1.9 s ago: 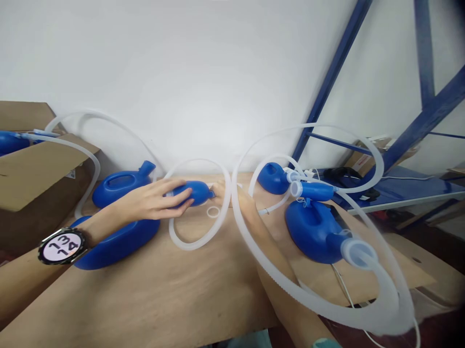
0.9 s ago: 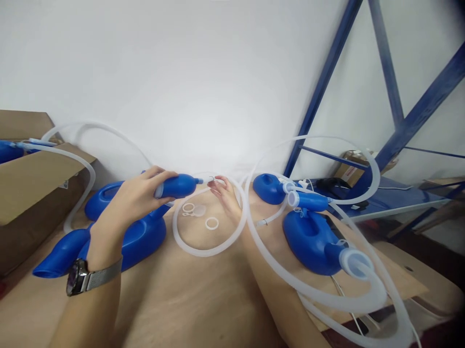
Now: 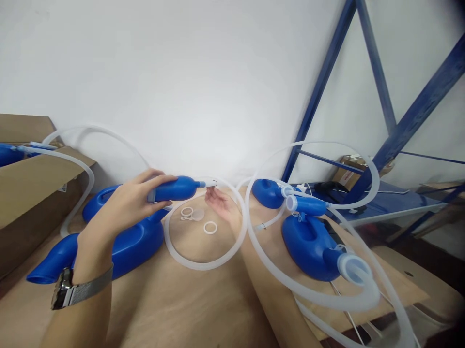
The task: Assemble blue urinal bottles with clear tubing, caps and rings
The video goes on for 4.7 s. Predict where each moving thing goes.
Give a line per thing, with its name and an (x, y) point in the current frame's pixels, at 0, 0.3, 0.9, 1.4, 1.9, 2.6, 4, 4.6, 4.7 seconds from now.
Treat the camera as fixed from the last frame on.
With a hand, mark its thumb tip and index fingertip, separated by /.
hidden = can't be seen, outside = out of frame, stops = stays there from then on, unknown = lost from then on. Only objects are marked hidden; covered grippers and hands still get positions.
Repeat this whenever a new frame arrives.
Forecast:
blue funnel receiver with cap: (177, 189) (174, 188) (177, 188) (176, 187) (179, 186) (177, 183) hidden (92, 216) (93, 219)
clear corrugated tube: (234, 251) (234, 252) (231, 253) (229, 251) (233, 254) (234, 254) hidden (210, 222) (199, 208)
right hand: (214, 188)/(209, 185) (214, 187)/(206, 185) (204, 187)/(196, 189) (202, 184)/(195, 189) (202, 183)/(196, 189) (208, 182)/(195, 187) (239, 172)/(223, 173) (168, 219)/(173, 206) (161, 210)/(171, 199)

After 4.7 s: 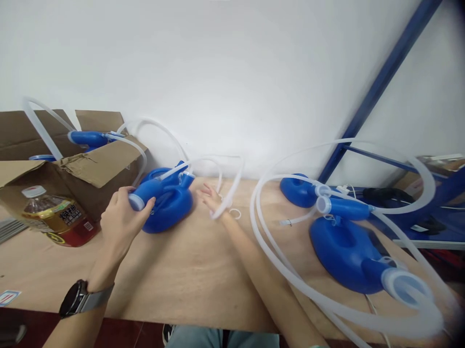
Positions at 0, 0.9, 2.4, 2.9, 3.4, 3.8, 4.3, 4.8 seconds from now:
blue funnel receiver with cap: (148, 190) (171, 179) (232, 163) stops
blue urinal bottle: (167, 208) (152, 210) (225, 177) stops
clear corrugated tube: (232, 189) (231, 197) hidden (258, 214) stops
blue funnel receiver with clip: (124, 214) (124, 214) (124, 214) (124, 214) (126, 206) (128, 205) (219, 213) (225, 209)
left hand: (152, 194)/(133, 190) (177, 191)/(172, 180) (172, 250)/(171, 237) (171, 253)/(169, 240) (142, 207)/(126, 204) (140, 202)/(120, 185) (225, 219)/(228, 198) (219, 216)/(216, 194)
right hand: (195, 192)/(203, 184) (177, 189)/(188, 184) unknown

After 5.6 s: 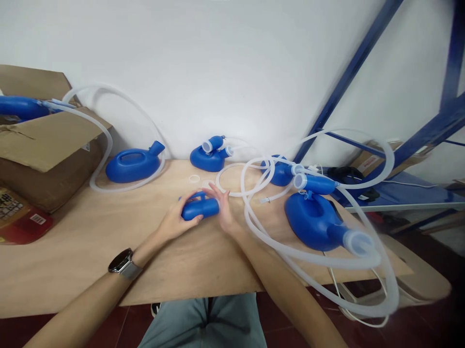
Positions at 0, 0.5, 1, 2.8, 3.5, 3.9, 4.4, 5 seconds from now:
blue funnel receiver with clip: (201, 207) (199, 210) (198, 217) (172, 194) stops
blue urinal bottle: (133, 164) (133, 164) (133, 164) (134, 164) (173, 234) (178, 234) stops
white plastic ring: (219, 205) (218, 208) hidden (189, 192) stops
white plastic ring: (194, 179) (194, 179) (194, 179) (205, 209) (226, 198) (228, 207) (225, 216) (226, 220)
left hand: (200, 215)/(197, 190) (201, 216)/(197, 193) (201, 211)/(200, 201) (132, 147)/(125, 144) (179, 211)/(183, 197) (174, 217)/(182, 202) (171, 223)/(182, 208) (170, 223)/(183, 209)
right hand: (228, 190)/(206, 185) (224, 199)/(208, 186) (208, 224)/(199, 197) (200, 213)/(202, 213) (228, 193)/(216, 191) (215, 215)/(216, 199) (213, 223)/(212, 208) (217, 231)/(209, 215)

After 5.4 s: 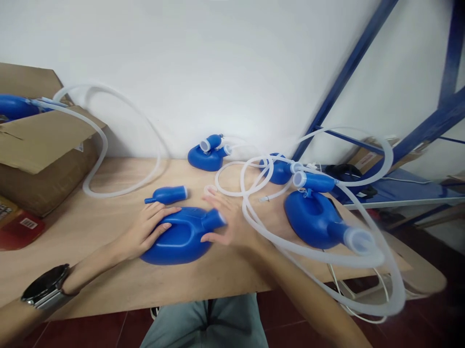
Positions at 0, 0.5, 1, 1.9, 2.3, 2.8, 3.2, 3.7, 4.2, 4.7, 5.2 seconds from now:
blue funnel receiver with clip: (168, 195) (168, 195) (168, 195) (173, 192) (191, 195) (200, 210) (203, 207) (201, 214) (200, 213) (195, 208) (195, 208)
blue urinal bottle: (177, 236) (179, 236) (132, 242) (106, 215) stops
white plastic ring: (186, 192) (186, 192) (186, 192) (197, 194) (202, 195) (216, 211) (218, 209) (218, 214) (217, 212) hidden hidden
white plastic ring: (222, 217) (221, 207) (180, 203) (147, 193) stops
translucent cap with tether: (210, 190) (210, 190) (210, 193) (216, 200) (217, 203) (217, 212) (219, 210) (220, 214) (220, 213) (212, 205) (212, 207)
left hand: (167, 223)/(179, 209) (171, 222)/(181, 207) (109, 231)/(123, 210) (187, 203)/(190, 188) (195, 203)/(192, 188) (204, 215)/(208, 208) (212, 218)/(211, 202) (205, 215)/(201, 202) (203, 218)/(204, 202) (199, 206)/(197, 199) (200, 208)/(197, 200)
right hand: (201, 240)/(201, 198) (204, 214)/(210, 182) (203, 205)/(206, 187) (224, 187)/(218, 183) (223, 186)/(211, 184) (214, 189)/(206, 185) (211, 187)/(204, 186) (218, 192)/(202, 184) (213, 189)/(202, 184) (202, 196)/(202, 193) (204, 197)/(203, 199)

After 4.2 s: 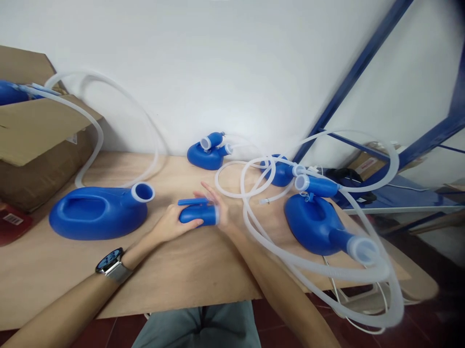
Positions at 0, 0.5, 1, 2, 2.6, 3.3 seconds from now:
blue funnel receiver with clip: (198, 214) (193, 207) (193, 208) (196, 213) (196, 210) (200, 197)
white plastic ring: (217, 214) hidden hidden (214, 215) (214, 212) (216, 197)
translucent cap with tether: (219, 214) (210, 206) (211, 207) (216, 214) (215, 212) (218, 197)
left hand: (202, 219)/(202, 202) (197, 206)/(196, 198) (199, 208)/(196, 199) (200, 214)/(200, 201) (200, 210)/(197, 200) (185, 194)/(183, 189)
right hand: (213, 189)/(201, 183) (201, 195)/(200, 192) (203, 197)/(202, 198) (204, 199)/(201, 198) (204, 194)/(202, 196) (204, 195)/(212, 183)

